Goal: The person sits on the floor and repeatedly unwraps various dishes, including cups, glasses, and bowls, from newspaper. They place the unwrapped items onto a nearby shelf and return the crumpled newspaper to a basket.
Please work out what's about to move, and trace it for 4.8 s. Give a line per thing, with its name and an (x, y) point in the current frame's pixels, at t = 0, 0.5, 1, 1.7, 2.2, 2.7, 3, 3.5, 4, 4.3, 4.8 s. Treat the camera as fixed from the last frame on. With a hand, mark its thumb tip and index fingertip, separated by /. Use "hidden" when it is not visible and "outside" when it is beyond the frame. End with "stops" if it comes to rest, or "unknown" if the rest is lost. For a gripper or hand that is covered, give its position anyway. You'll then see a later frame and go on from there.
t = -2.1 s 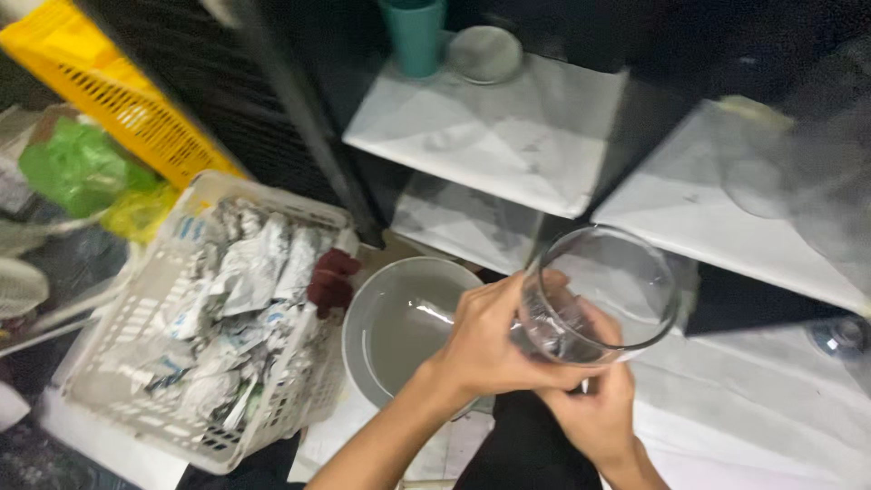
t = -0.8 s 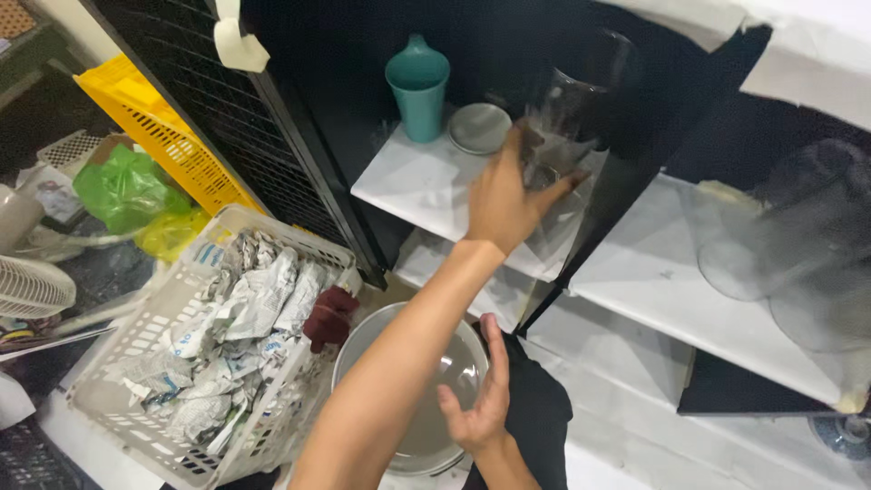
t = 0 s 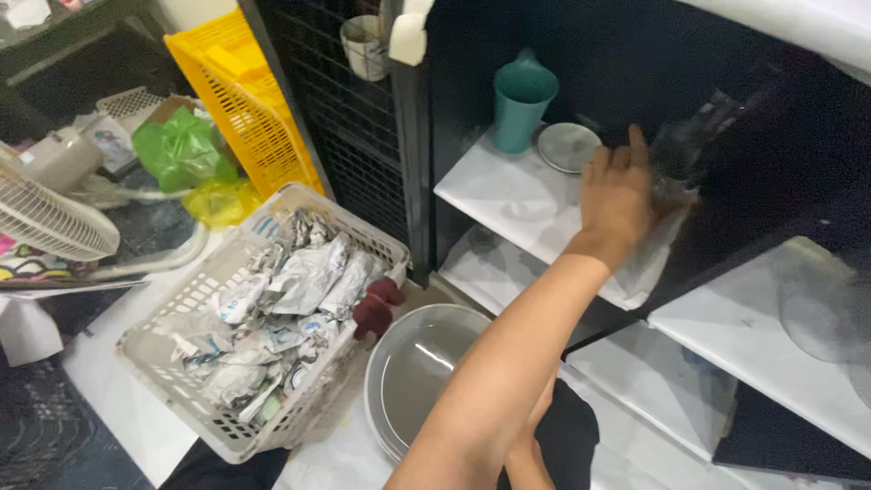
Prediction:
small blue and white bowl: hidden hidden hidden hidden hidden (343, 325) (378, 331) (375, 326) (378, 327) (380, 328) (373, 324)
small newspaper piece: hidden hidden hidden (235, 336) (199, 326) (360, 305) (364, 310) (378, 309) (365, 311) (363, 311) (362, 304)
left hand: (693, 207)/(632, 128) (638, 206)/(644, 140) (398, 324)/(398, 307) (174, 346)/(172, 337) (161, 350)/(155, 345) (317, 323)/(320, 306) (318, 310)/(345, 304) (345, 324)/(363, 309) (356, 330)/(363, 307) (359, 327)/(375, 321) (352, 326)/(370, 326)
right hand: (505, 361)/(541, 332) (485, 359)/(497, 341) (414, 362)/(420, 336) (237, 327)/(254, 330) (225, 324)/(230, 319) (373, 316)/(363, 307) (415, 325)/(403, 312) (404, 315)/(394, 306) (372, 329)/(382, 283) (403, 308)/(403, 291) (401, 307)/(398, 302)

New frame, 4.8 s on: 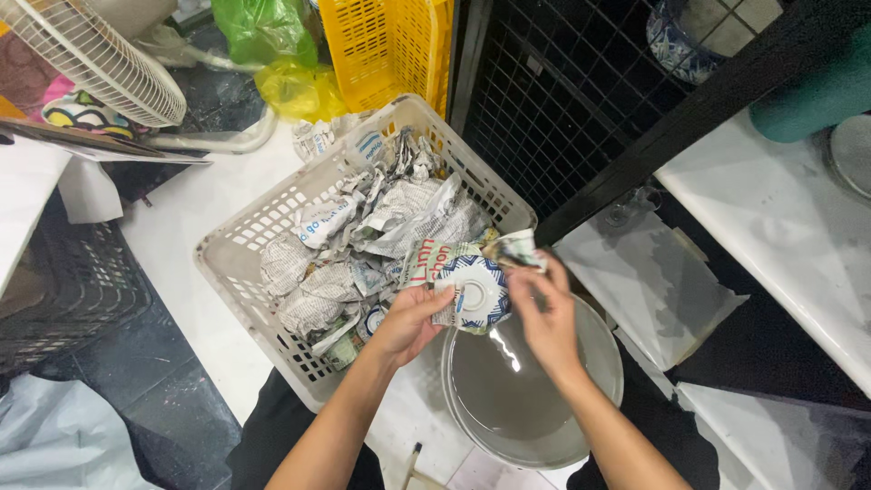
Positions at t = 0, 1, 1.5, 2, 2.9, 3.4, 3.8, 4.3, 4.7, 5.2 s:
small blue and white bowl: (472, 293) (512, 303) (514, 310) (504, 333) (496, 361) (494, 341) (497, 338) (502, 336) stops
small newspaper piece: (463, 267) (478, 251) (459, 284) (477, 288) (440, 304) (453, 291) (460, 290) (452, 306) stops
left hand: (448, 291)/(465, 293) (406, 263)/(406, 271) (347, 244)/(409, 243) (460, 334)/(472, 320) (433, 286)/(446, 274) (451, 294)/(418, 236) (456, 322)/(455, 255) (447, 309)/(440, 286) (431, 283)/(439, 271) (456, 322)/(449, 292)
right hand: (511, 283)/(506, 274) (547, 279)/(526, 262) (533, 282)/(521, 278) (517, 305)/(508, 305) (489, 354)/(500, 357) (494, 324)/(491, 337) (497, 326)/(495, 334) (500, 324)/(495, 326) (499, 322)/(494, 324) (510, 312)/(516, 323)

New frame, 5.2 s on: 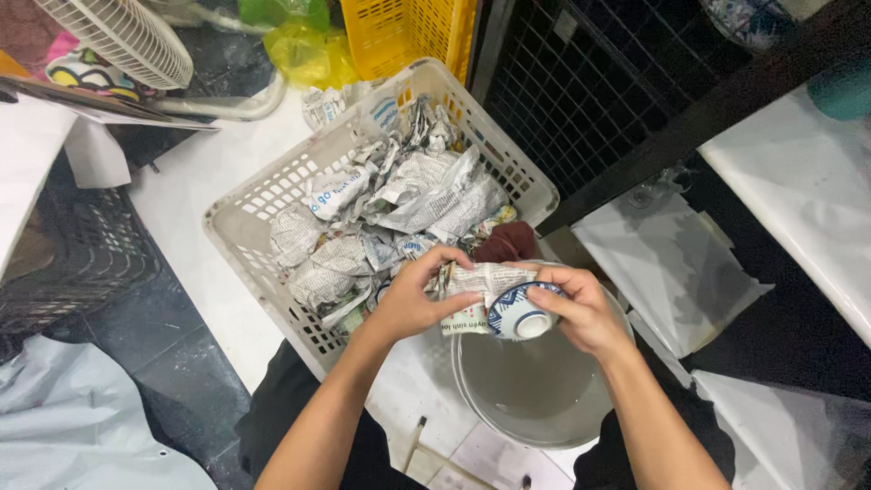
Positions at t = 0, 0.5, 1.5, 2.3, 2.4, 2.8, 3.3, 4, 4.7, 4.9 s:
small blue and white bowl: (524, 312) (517, 316) (730, 258) outside outside outside outside hidden hidden hidden
small newspaper piece: (474, 291) (281, 190) hidden hidden hidden hidden hidden (275, 220) stops
left hand: (475, 302)/(469, 271) (274, 215)/(278, 199) (334, 232)/(326, 195) (706, 326)/(720, 317) (681, 332)/(694, 321) (597, 352)/(606, 346) (487, 299)/(496, 288) (428, 293)/(415, 283) (435, 295)/(419, 276) (427, 288)/(410, 264)
right hand: (532, 294)/(537, 305) (529, 291)/(533, 306) (779, 288)/(752, 266) outside outside outside (716, 208)/(719, 205) (433, 175)/(456, 195) (402, 183)/(423, 184) (406, 188)/(416, 182)

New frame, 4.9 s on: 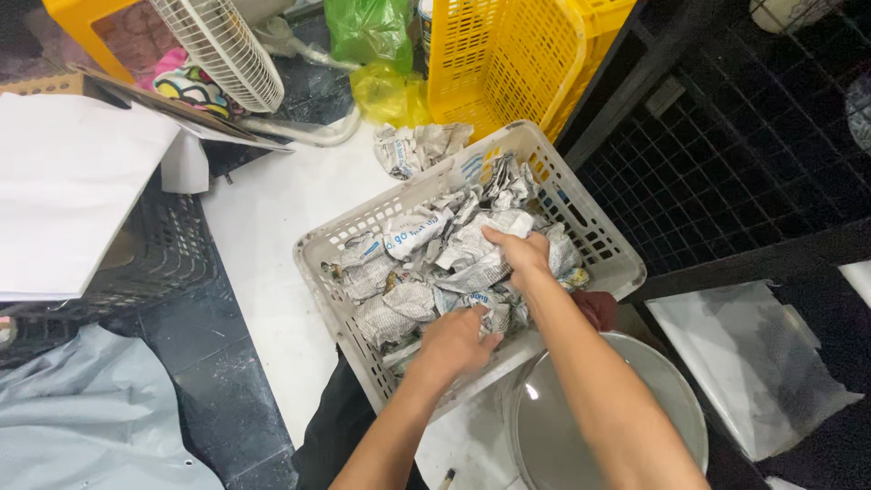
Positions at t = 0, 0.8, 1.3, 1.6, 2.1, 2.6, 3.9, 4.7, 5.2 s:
newspaper sheet with red headline: hidden (523, 275) (531, 271) (556, 287) (574, 351) (577, 356) (568, 382) (576, 349) (562, 336)
left hand: (499, 336)/(481, 308) (490, 323)/(468, 273) (493, 317)/(463, 265) (544, 326)/(535, 264) (543, 349)/(544, 329) (546, 340)/(544, 334) (539, 349)/(555, 331) (536, 368)/(559, 355) (510, 352)/(506, 339)
right hand: (485, 231)/(492, 226) (554, 277)/(527, 250) (546, 275)/(517, 251) (552, 329)/(559, 274) (566, 387)/(578, 332) (575, 387)/(584, 330) (577, 436)/(556, 395) (573, 414)/(564, 367) (579, 403)/(582, 351)

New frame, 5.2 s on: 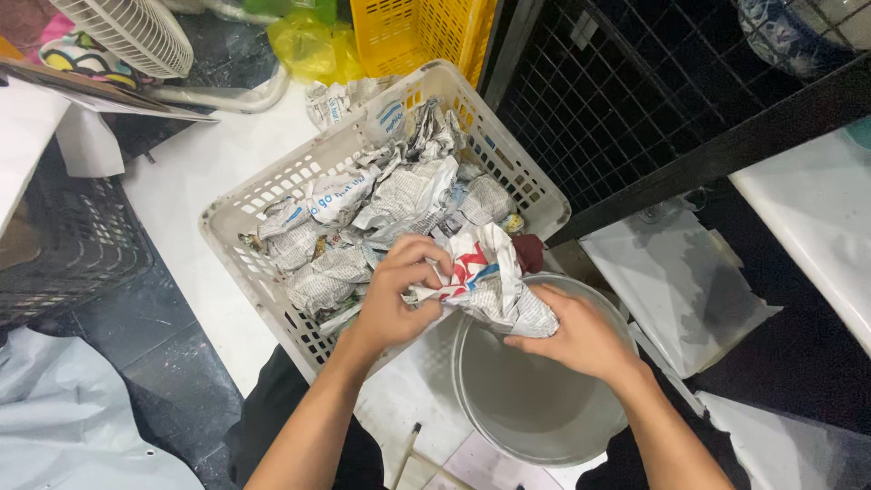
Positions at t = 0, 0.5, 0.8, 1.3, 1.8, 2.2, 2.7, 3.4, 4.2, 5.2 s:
newspaper sheet with red headline: (490, 283) (494, 307) (487, 288) (498, 252) (505, 262) (504, 259) (516, 265) (552, 283) (552, 244) (546, 230)
left hand: (435, 305)/(428, 292) (465, 307)/(461, 303) (456, 283)/(456, 268) (490, 293)/(496, 275) (455, 265)/(492, 264) (496, 306)/(489, 265) (497, 302)/(494, 274) (483, 284)/(490, 271) (454, 282)/(440, 237) (469, 283)/(481, 261)
right hand: (511, 346)/(515, 296) (516, 343)/(513, 292) (498, 345)/(516, 291) (510, 296)/(513, 276) (535, 285)/(526, 272) (513, 305)/(520, 273) (565, 284)/(554, 282) (623, 276)/(619, 268) (627, 256)/(641, 245) (476, 322)/(504, 279)

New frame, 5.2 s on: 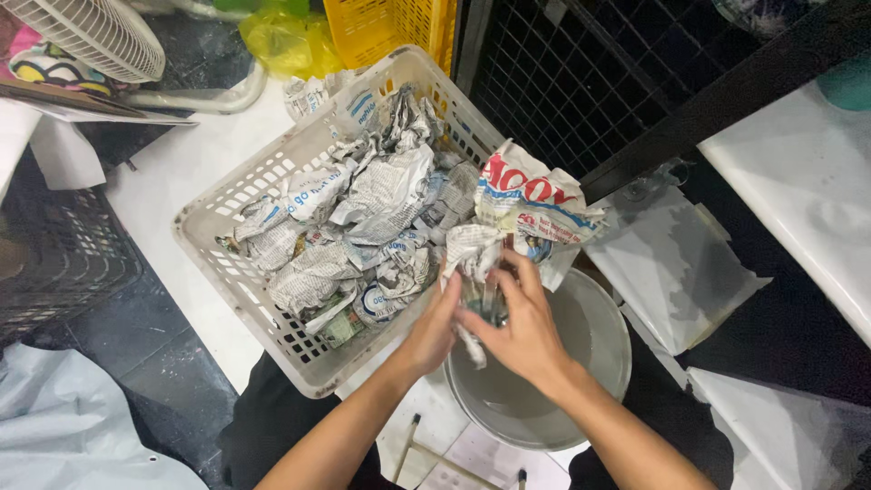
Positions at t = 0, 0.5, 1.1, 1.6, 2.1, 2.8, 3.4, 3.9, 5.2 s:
newspaper sheet with red headline: (524, 218) (516, 230) (471, 240) (458, 237) (465, 246) (446, 256) (438, 212) (446, 226) (454, 264)
small clear glass: (482, 297) (481, 291) (497, 287) (493, 309) (484, 312) (501, 315) (465, 312) (534, 266) (565, 290)
left hand: (450, 276)/(464, 253) (439, 267)/(452, 244) (386, 234)/(387, 226) (367, 225)/(363, 226) (390, 235)/(426, 236) (386, 253)/(397, 247) (390, 244)/(379, 252) (390, 250)/(394, 244) (377, 278)/(389, 250)
right hand: (458, 314)/(484, 269) (471, 314)/(490, 284) (476, 316)/(493, 287) (474, 324)/(480, 302) (473, 328)/(466, 298) (498, 318)/(478, 302) (444, 342)/(445, 283) (494, 291)/(512, 257) (537, 323)/(536, 294)

